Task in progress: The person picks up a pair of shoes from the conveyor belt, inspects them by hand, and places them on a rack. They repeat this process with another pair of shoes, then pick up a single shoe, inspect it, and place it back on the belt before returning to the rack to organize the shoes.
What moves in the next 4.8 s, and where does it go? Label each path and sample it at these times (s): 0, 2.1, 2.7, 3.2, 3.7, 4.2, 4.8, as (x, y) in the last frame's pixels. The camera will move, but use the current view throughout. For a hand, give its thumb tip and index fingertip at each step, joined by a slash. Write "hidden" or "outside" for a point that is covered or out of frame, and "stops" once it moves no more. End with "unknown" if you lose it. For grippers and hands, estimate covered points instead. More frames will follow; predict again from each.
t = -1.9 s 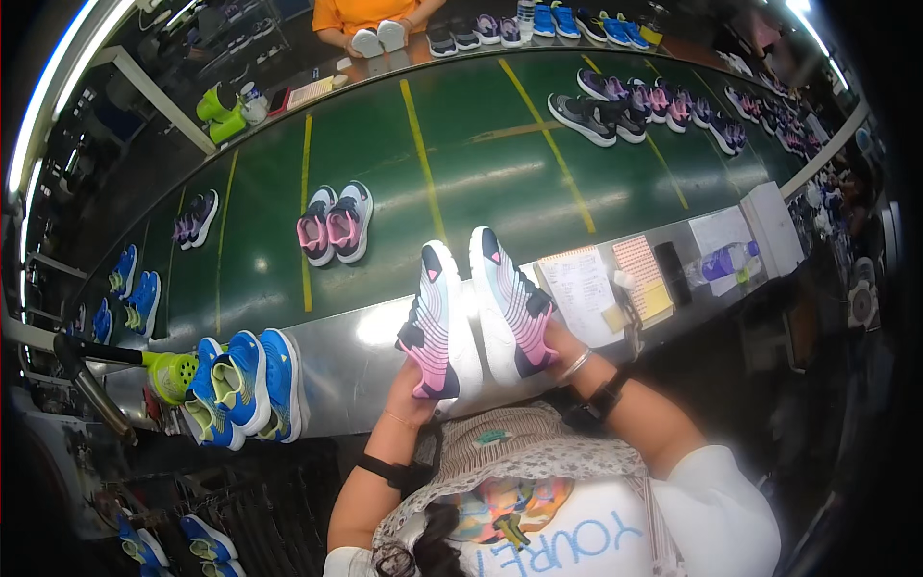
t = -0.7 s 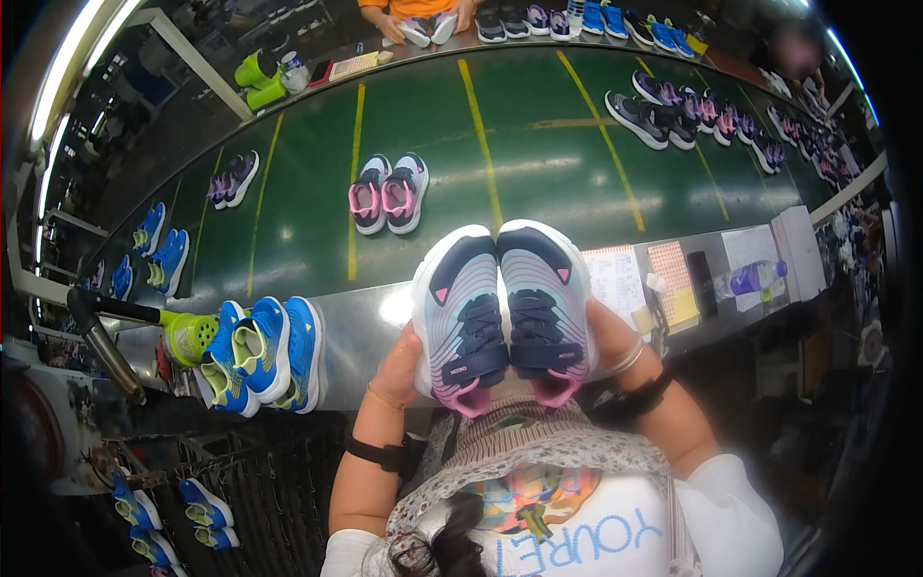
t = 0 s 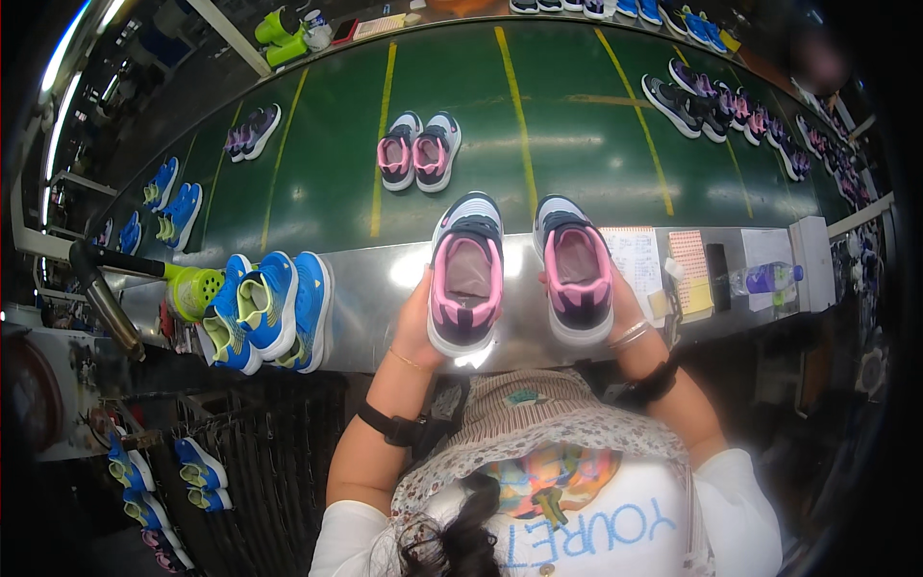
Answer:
navy, white and pink sneaker: (466, 277) (609, 149) (648, 132) stops
navy, white and pink sneaker: (574, 271) (640, 149) (694, 136) stops
navy, white and pink sneaker: (398, 150) (398, 150) (415, 136) (422, 179) (423, 234) (429, 273) (421, 282)
navy, white and pink sneaker: (437, 151) (437, 151) (450, 134) (476, 174) (493, 224) (513, 271) (504, 275)
left hand: (434, 264)/(479, 256) (418, 249)/(421, 248) (412, 179)/(409, 159) (426, 230)/(437, 213) (396, 249)/(453, 235) (399, 275)/(461, 269) (397, 289)/(422, 257)
right hand: (602, 246)/(563, 243) (632, 177)/(639, 159) (471, 176)/(486, 159) (515, 225)/(502, 206) (546, 236)/(497, 244) (557, 251)/(501, 277) (559, 275)/(531, 250)

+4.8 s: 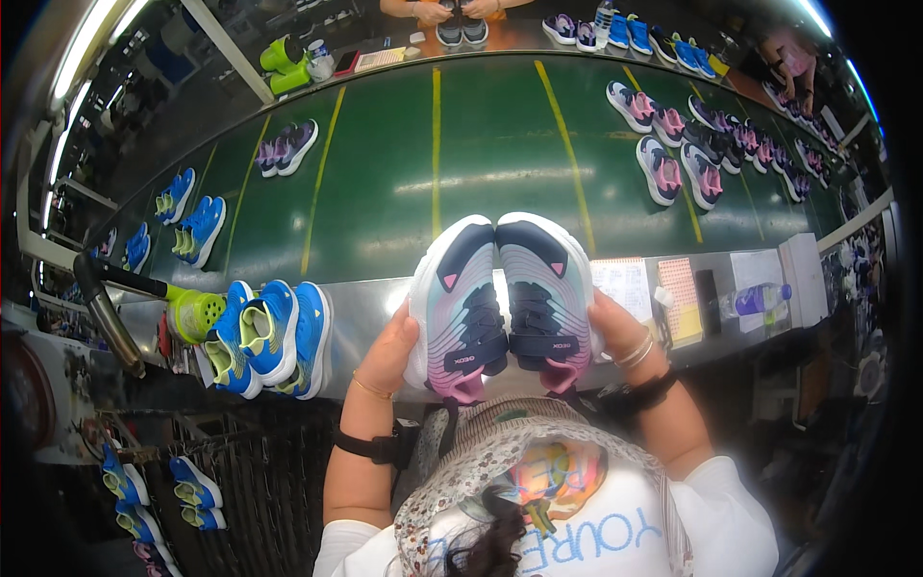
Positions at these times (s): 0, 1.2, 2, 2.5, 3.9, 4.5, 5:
navy, white and pink sneaker: (457, 307) (473, 293) (486, 308) (516, 224) (590, 174) stops
navy, white and pink sneaker: (547, 303) (538, 287) (520, 294) (500, 284) (625, 172) stops
blue and lime sneaker: (231, 338) (231, 338) (231, 338) (243, 335) (453, 304) (427, 314) (416, 310)
blue and lime sneaker: (270, 332) (270, 332) (270, 332) (280, 330) (504, 296) (504, 304) (491, 302)
left hand: (413, 318)/(437, 285) (452, 285)/(475, 273) (464, 328)/(460, 313) (277, 361)/(255, 343) (452, 350)/(440, 331) (417, 346)/(424, 330) (413, 359)/(403, 322)
right hand: (589, 306)/(554, 282) (565, 270)/(529, 271) (507, 360)/(510, 339) (592, 237)/(542, 234) (512, 331)/(526, 293) (523, 334)/(515, 315) (516, 341)/(514, 304)

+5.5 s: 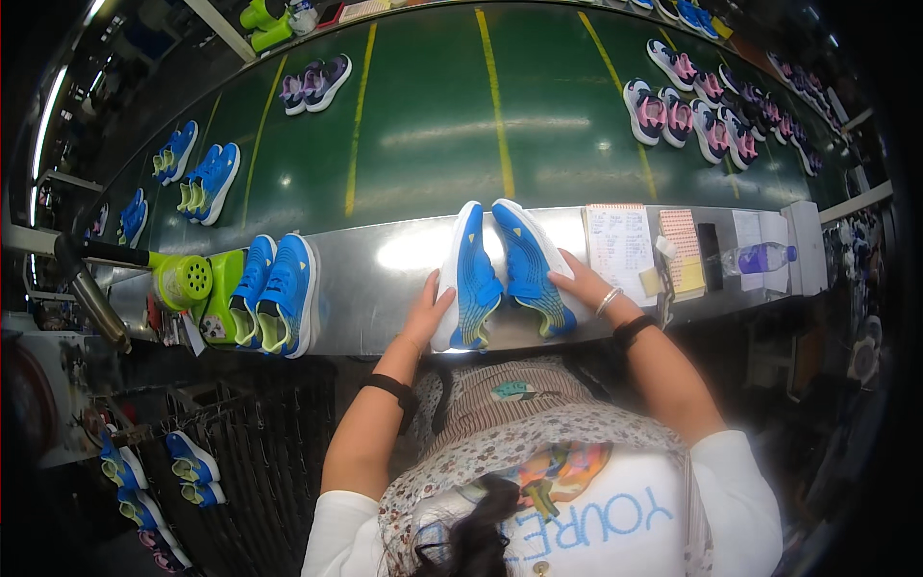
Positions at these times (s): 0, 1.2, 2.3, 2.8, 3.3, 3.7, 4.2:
blue and lime sneaker: (469, 278) (451, 259) (442, 222) (518, 162) (566, 120) stops
blue and lime sneaker: (537, 268) (500, 254) (436, 311) (536, 139) (551, 111) stops
pair of blue and lime sneakers: (275, 294) (275, 294) (275, 294) (275, 294) (289, 307) (291, 321) (302, 519)
left hand: (448, 290)/(432, 270) (428, 284)/(427, 266) (339, 260)/(361, 241) (342, 294)/(344, 282) (285, 335)/(272, 329) (294, 343)/(289, 344) (318, 528)/(321, 533)
right hand: (550, 273)/(557, 245) (537, 263)/(533, 258) (553, 237)/(510, 233) (575, 194)/(578, 160) (531, 260)/(523, 227) (473, 308)/(463, 273) (411, 337)/(389, 317)

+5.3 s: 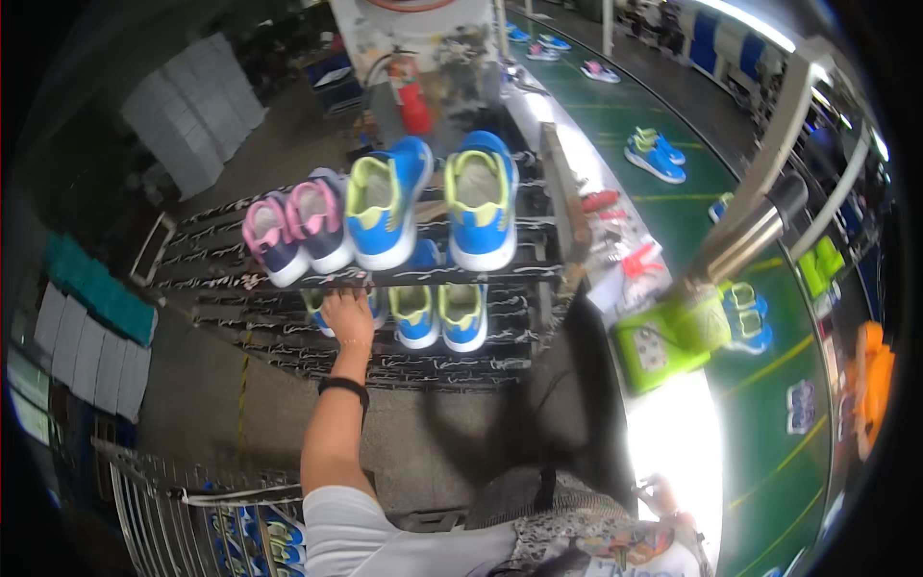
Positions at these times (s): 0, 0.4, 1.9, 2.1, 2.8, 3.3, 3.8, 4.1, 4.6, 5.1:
pair of blue and lime sneakers: (343, 307) (362, 312) stops
blue and lime sneaker: (415, 306) (409, 304) (686, 475) (664, 482) (686, 483) (714, 505) (717, 510) (683, 525) (677, 518) (702, 521)
blue and lime sneaker: (463, 310) (457, 314) (716, 496) (701, 512) (707, 532) (727, 556) (732, 555) (701, 559) (690, 565) (712, 568)
left hand: (376, 297)/(363, 288) (462, 337)/(440, 314) (604, 475)/(605, 463) (642, 501)/(656, 473) (677, 496)/(685, 488) (698, 531)/(713, 514) (682, 538)/(724, 519) (659, 546)/(688, 534) (704, 508)/(697, 508) (725, 515)/(724, 529)
right hand: (632, 494)/(645, 474) (623, 484)/(633, 464) (678, 507)/(688, 502) (650, 542)/(667, 533) (691, 553)/(695, 539) outside/(712, 566) outside outside/(694, 573) (700, 575)/(693, 566) (718, 574)/(723, 556)

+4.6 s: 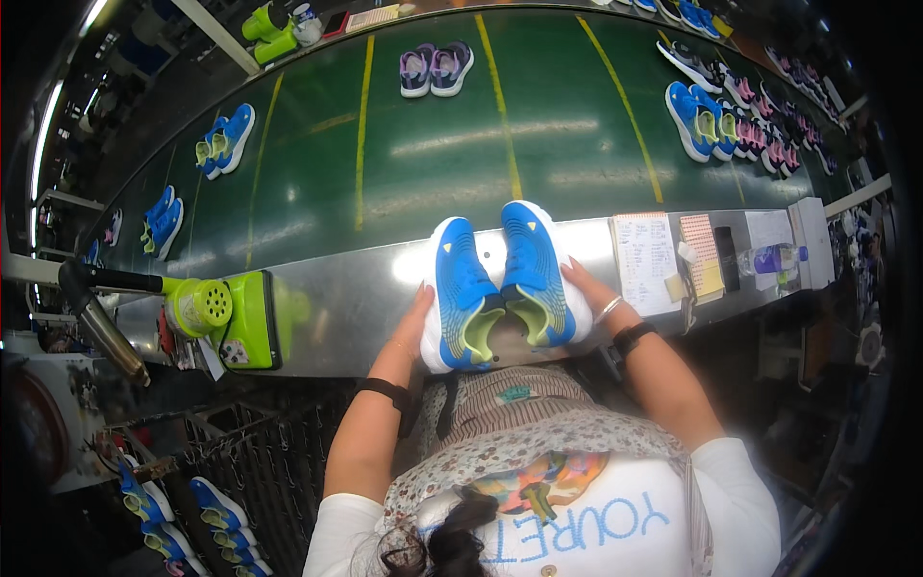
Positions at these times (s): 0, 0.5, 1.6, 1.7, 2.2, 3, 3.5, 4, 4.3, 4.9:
blue and lime sneaker: (460, 293) (457, 277) (457, 265) (455, 265) (458, 265) (461, 282) (472, 267) (493, 227) (460, 267) (609, 140)
blue and lime sneaker: (541, 274) (537, 267) (535, 253) (534, 253) (532, 254) (517, 271) (532, 293) (492, 309) (504, 219) (647, 132)
left hand: (429, 285)/(442, 279) (435, 270)/(466, 261) (407, 272)/(461, 258) (404, 272)/(460, 256) (411, 261)/(461, 245) (442, 313)/(441, 290) (406, 307)/(405, 296) (415, 339)/(399, 314) stops
right hand: (563, 263)/(553, 259) (561, 253)/(525, 251) (566, 262)/(530, 253) (579, 255)/(529, 252) (565, 243)/(521, 239) (531, 294)/(532, 278) (520, 294)/(508, 283) (570, 263)/(528, 246) (528, 349)/(523, 308) (651, 179)/(654, 149)

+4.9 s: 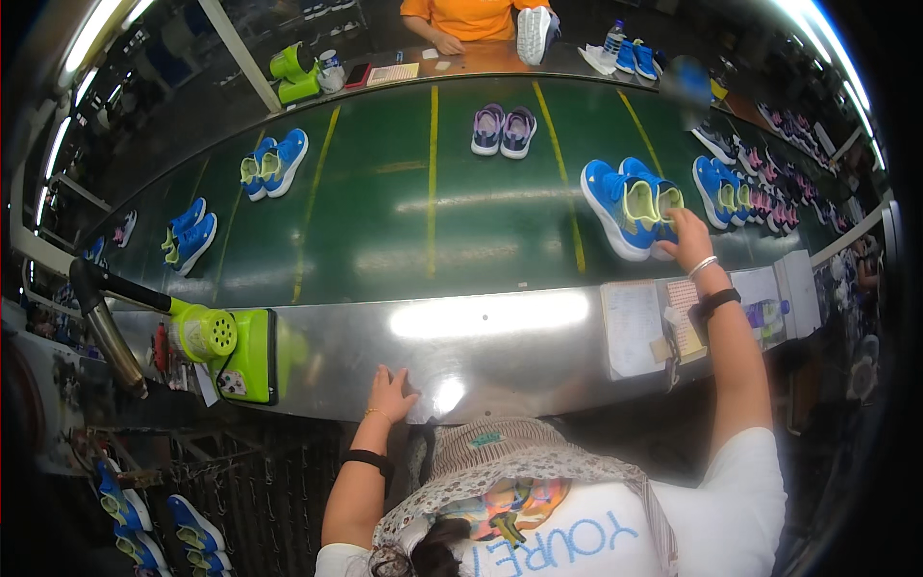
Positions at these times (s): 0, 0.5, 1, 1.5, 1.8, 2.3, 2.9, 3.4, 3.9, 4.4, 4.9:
blue and lime sneaker: (617, 211) (650, 174) stops
blue and lime sneaker: (653, 202) (687, 173) stops
blue and lime sneaker: (260, 169) (260, 169) (260, 169) (259, 157) (279, 167) (441, 277) (448, 319) (444, 317) (438, 303) (438, 312) (441, 345)
blue and lime sneaker: (286, 163) (286, 163) (286, 163) (284, 162) (303, 173) (485, 291) (506, 324) (514, 328) (506, 312) (505, 318) (508, 343)
left hand: (416, 399)/(402, 370) (426, 402)/(412, 374) (339, 281)/(327, 259) (279, 207)/(270, 194) (295, 220)/(289, 214) (466, 394)/(465, 372) (423, 361)/(419, 332) (430, 356)/(443, 344) (437, 381)/(417, 325) (432, 384)/(426, 338) (427, 354)/(420, 337)
right hand: (655, 254)/(660, 225) (509, 368)/(511, 350) (490, 354)/(513, 332) (485, 376)/(515, 353) (469, 359)/(496, 341) (482, 355)/(514, 323) (510, 363)/(520, 332) (525, 366)/(519, 341) (521, 376)/(535, 322) (517, 378)/(526, 338) (532, 345)/(539, 326)

